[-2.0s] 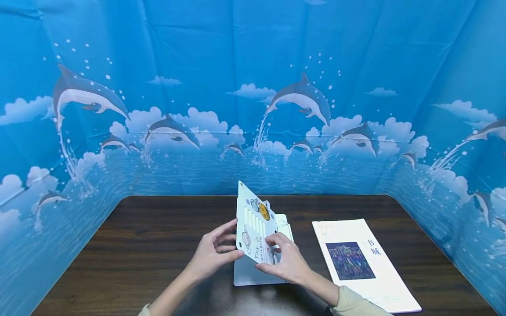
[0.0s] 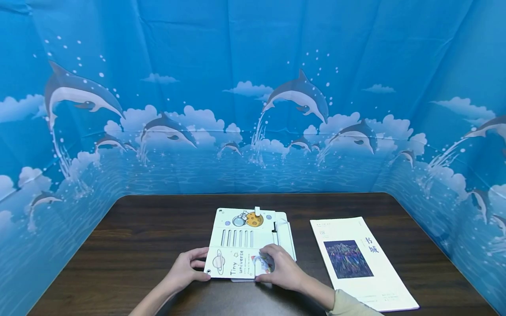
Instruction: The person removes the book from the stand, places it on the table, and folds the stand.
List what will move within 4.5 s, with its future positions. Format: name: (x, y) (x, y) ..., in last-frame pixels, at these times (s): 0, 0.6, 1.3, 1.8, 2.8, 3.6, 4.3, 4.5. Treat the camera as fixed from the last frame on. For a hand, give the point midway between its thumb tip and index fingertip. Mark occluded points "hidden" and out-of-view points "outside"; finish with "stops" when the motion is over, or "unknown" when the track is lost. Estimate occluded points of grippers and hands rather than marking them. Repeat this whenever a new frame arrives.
right hand: (251, 266) (252, 264) (279, 249) (279, 254) (276, 256) (274, 258) (269, 255) (259, 265)

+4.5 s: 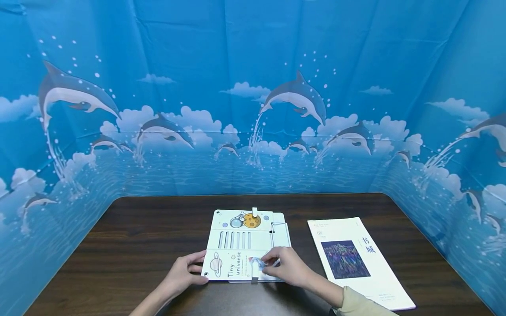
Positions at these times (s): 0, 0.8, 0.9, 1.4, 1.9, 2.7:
right hand: (256, 266) (249, 272) (249, 272) (250, 273) (255, 228) (249, 212)

